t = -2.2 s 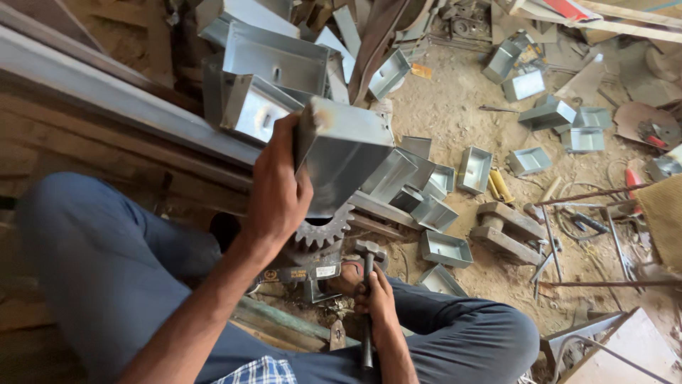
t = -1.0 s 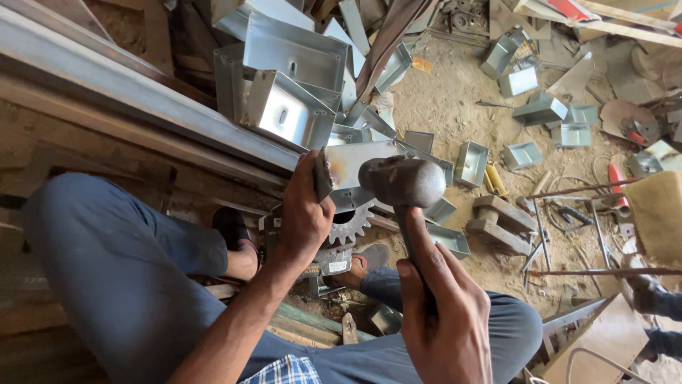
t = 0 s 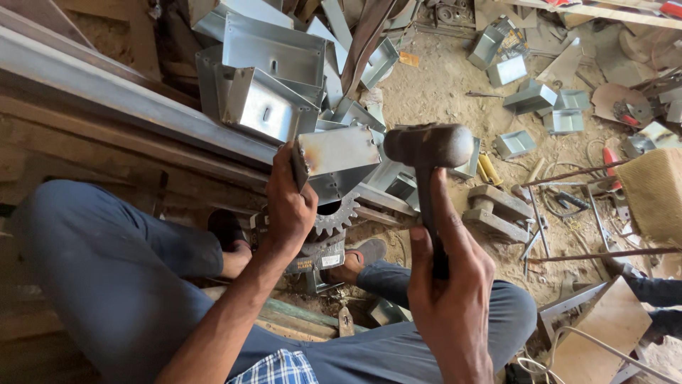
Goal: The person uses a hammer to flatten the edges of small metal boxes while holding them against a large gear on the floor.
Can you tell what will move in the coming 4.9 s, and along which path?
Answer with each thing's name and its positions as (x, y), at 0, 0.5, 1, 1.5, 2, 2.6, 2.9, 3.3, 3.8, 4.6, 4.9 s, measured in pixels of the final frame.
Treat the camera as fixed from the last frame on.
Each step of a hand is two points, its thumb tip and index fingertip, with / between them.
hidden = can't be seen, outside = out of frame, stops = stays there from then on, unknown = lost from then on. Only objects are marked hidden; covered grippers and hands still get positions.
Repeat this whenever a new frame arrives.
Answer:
small galvanized metal box: (336, 162) (333, 160) (332, 162) (335, 175) (338, 169) (311, 182) stops
hammer with dark handle: (430, 192) (424, 178) (420, 214) (398, 278) (387, 275) stops
left hand: (300, 173)/(293, 140) (299, 172)/(291, 140) (301, 170)/(294, 141) (330, 241)/(331, 136) (343, 209)/(338, 129) (360, 201)/(325, 164) (358, 170)/(317, 173) (352, 166)/(313, 182) stops
right hand: (422, 225)/(444, 168) (416, 208)/(431, 153) (414, 213)/(433, 175) (398, 265)/(402, 252) (387, 262)/(388, 248) stops

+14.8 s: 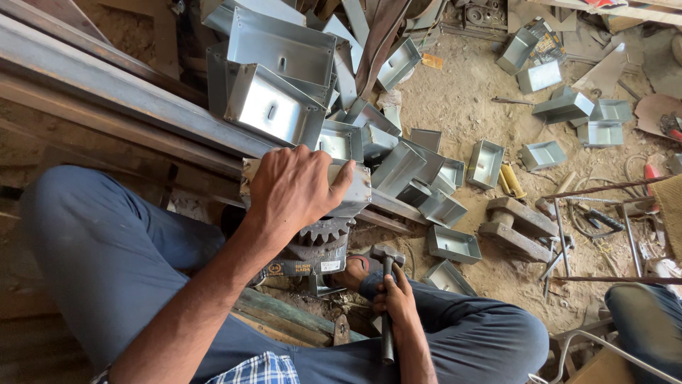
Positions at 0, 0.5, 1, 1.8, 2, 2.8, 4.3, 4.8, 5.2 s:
small galvanized metal box: (307, 187) (308, 187) (309, 187) (308, 187) (308, 187) (309, 187) (329, 189) (335, 185) (334, 180)
hammer with dark handle: (387, 291) (386, 291) (386, 291) (386, 292) (386, 292) (386, 292) (395, 252) (398, 220) (394, 220)
left hand: (351, 166)/(311, 182) (352, 167)/(311, 183) (353, 166)/(312, 185) (352, 167)/(311, 185) (353, 166)/(311, 184) (354, 168)/(313, 183) (330, 215)/(323, 180) (334, 213)/(329, 176) (335, 209)/(316, 177)

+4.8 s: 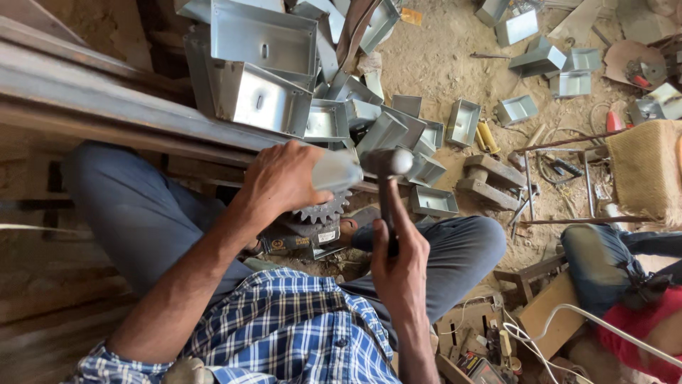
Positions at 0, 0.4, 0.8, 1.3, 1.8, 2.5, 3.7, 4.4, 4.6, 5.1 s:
small galvanized metal box: (324, 172) (323, 167) (326, 173) (325, 171) (326, 171) (322, 171) (238, 175) (249, 170) (275, 160) (306, 166)
hammer with dark handle: (387, 211) (384, 212) (379, 213) (394, 205) (396, 202) (394, 177) (436, 204) (408, 240) (406, 259) (396, 258)
left hand: (325, 199)/(318, 162) (326, 195)/(305, 164) (317, 197)/(312, 166) (315, 198)/(309, 164) (316, 197)/(311, 163) (315, 198)/(309, 169) (254, 191)/(235, 151) (256, 185)/(247, 164) (289, 199)/(273, 173) (318, 199)/(305, 178)
right hand: (382, 218)/(394, 178) (377, 218)/(386, 177) (371, 219)/(382, 181) (386, 212)/(399, 173) (390, 214)/(395, 175) (388, 193)/(395, 146) (434, 193)/(428, 186) (407, 226)/(399, 218) (408, 243)/(397, 231) (384, 246)/(391, 232)

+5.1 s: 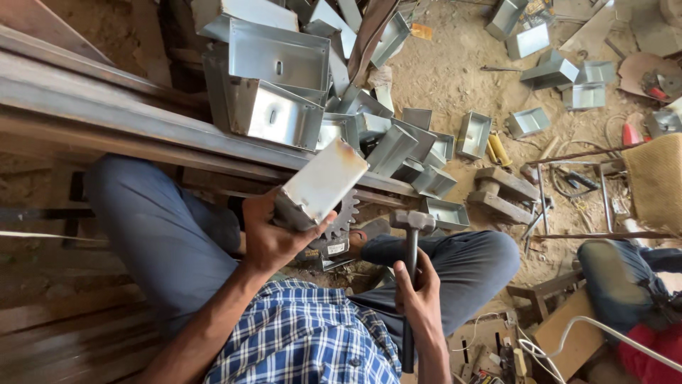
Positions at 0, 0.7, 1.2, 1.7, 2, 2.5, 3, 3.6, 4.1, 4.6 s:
small galvanized metal box: (322, 186) (322, 193) (265, 226) (370, 202) (329, 211) (273, 190) (279, 192) (270, 190) (287, 196) (310, 195)
hammer with dark handle: (410, 274) (464, 291) (438, 317) (500, 332) (479, 300) (464, 290) (478, 309) (474, 307) (469, 303) (454, 303)
left hand: (334, 218)/(321, 197) (328, 215)/(307, 184) (287, 241)/(256, 217) (386, 220)/(350, 196) (365, 222)/(331, 201) (324, 207)/(301, 188) (304, 208)/(289, 188) (286, 200)/(279, 179) (301, 211)/(282, 177) (329, 213)/(290, 191)
right hand: (398, 262)/(405, 247) (455, 289)/(469, 270) (434, 303)/(436, 288) (498, 321)/(500, 306) (477, 295)/(478, 281) (460, 287)/(460, 269) (475, 304)/(477, 285) (472, 299)/(477, 287) (468, 296)/(473, 288) (452, 293)/(461, 288)

